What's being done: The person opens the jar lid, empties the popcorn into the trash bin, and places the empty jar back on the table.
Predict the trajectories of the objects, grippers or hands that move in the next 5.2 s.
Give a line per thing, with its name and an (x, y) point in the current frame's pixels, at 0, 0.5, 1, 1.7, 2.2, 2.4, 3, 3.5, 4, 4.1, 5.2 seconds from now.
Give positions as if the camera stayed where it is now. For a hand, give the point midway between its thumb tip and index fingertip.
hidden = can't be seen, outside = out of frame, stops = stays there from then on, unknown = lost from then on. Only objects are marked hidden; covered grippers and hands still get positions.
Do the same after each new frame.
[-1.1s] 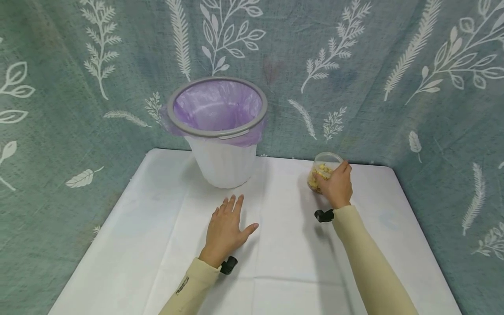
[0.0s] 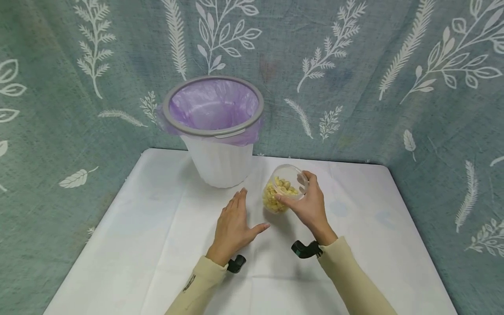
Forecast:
clear plastic jar: (281, 191) (266, 200) (268, 202) (266, 212) (264, 202) (266, 201) (268, 209) (265, 201) (267, 207) (266, 209) (266, 205)
clear round jar lid: (289, 181) (274, 191) (276, 192) (274, 200) (273, 192) stops
yellow popcorn: (278, 194) (262, 202) (264, 205) (263, 213) (261, 205) (262, 206) (266, 213) (262, 204) (263, 210) stops
left hand: (248, 206) (253, 204) (256, 206) (256, 216) (254, 207) (255, 207) (258, 216) (255, 207) (255, 212) (256, 215) (255, 211)
right hand: (280, 183) (263, 191) (264, 191) (265, 198) (267, 189) (266, 189) (267, 195) stops

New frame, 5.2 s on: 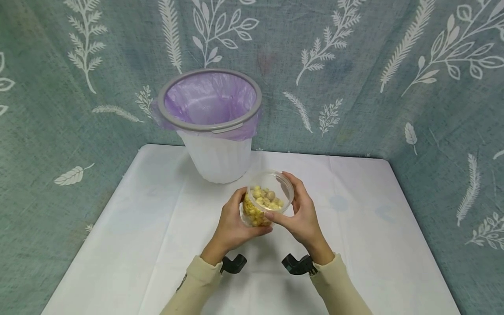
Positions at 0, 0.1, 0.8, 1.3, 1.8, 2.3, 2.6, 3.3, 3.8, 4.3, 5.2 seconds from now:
clear plastic jar: (264, 201) (265, 203) (259, 198) (263, 199) (262, 212) (262, 216) (260, 216) (254, 214) (252, 214) (251, 214) (246, 218)
clear round jar lid: (271, 191) (270, 193) (266, 186) (269, 187) (266, 198) (271, 194) (292, 179) (315, 186) (311, 192) (310, 192) (303, 195)
yellow popcorn: (261, 206) (262, 207) (257, 201) (260, 202) (260, 215) (260, 220) (257, 220) (251, 218) (250, 218) (249, 218) (245, 223)
left hand: (254, 208) (254, 210) (251, 203) (252, 205) (252, 217) (252, 222) (249, 222) (243, 221) (242, 221) (241, 221) (236, 225)
right hand: (264, 191) (264, 193) (265, 188) (263, 188) (260, 197) (265, 194) (286, 180) (308, 183) (307, 190) (307, 187) (269, 120)

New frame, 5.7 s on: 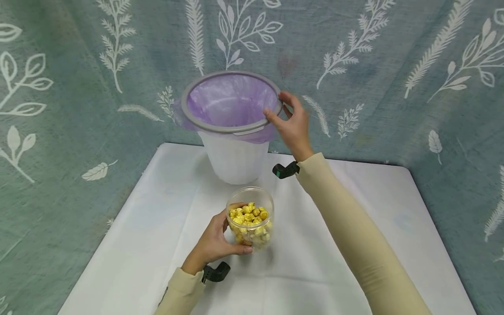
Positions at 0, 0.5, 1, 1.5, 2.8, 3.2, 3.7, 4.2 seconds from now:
clear plastic jar: (250, 218) (206, 184) (154, 113) (172, 65) (214, 65) (214, 68) (214, 74) (217, 77)
yellow popcorn: (250, 223) (207, 190) (157, 123) (170, 74) (209, 72) (210, 75) (212, 80) (213, 82)
left hand: (242, 225) (200, 192) (152, 125) (163, 78) (193, 67) (192, 68) (194, 72) (195, 74)

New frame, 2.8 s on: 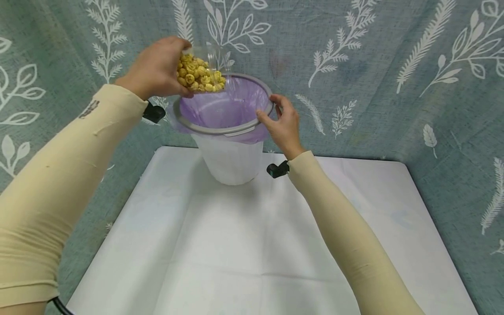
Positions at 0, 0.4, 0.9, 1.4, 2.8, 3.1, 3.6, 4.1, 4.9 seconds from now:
clear plastic jar: (202, 68) (203, 71) (204, 77) (206, 80) (207, 82) (209, 82) stops
yellow popcorn: (198, 75) (199, 78) (201, 82) (202, 85) (203, 87) stops

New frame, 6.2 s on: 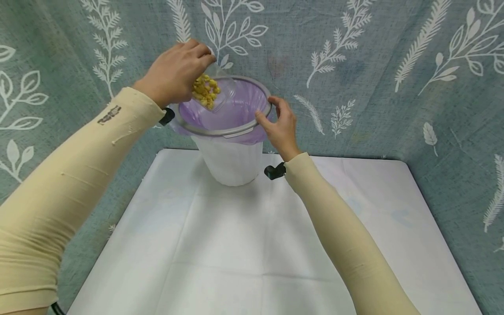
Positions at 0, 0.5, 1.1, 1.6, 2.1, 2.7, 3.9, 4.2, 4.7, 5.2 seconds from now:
clear plastic jar: (213, 86) (214, 86) (214, 86) (213, 89) (216, 88) (214, 83) (209, 84) (207, 83) (212, 92) (238, 147)
yellow popcorn: (205, 90) (219, 109) hidden hidden hidden hidden hidden hidden hidden hidden
left hand: (192, 72) (193, 71) (193, 72) (189, 79) (193, 89) (199, 94) (200, 92) (201, 91) (204, 103) (230, 159)

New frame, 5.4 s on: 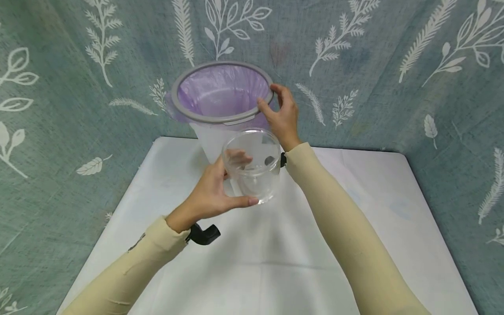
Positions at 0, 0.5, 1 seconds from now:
clear plastic jar: (253, 166) (270, 213) (275, 224)
left hand: (242, 176) (259, 220) (264, 229)

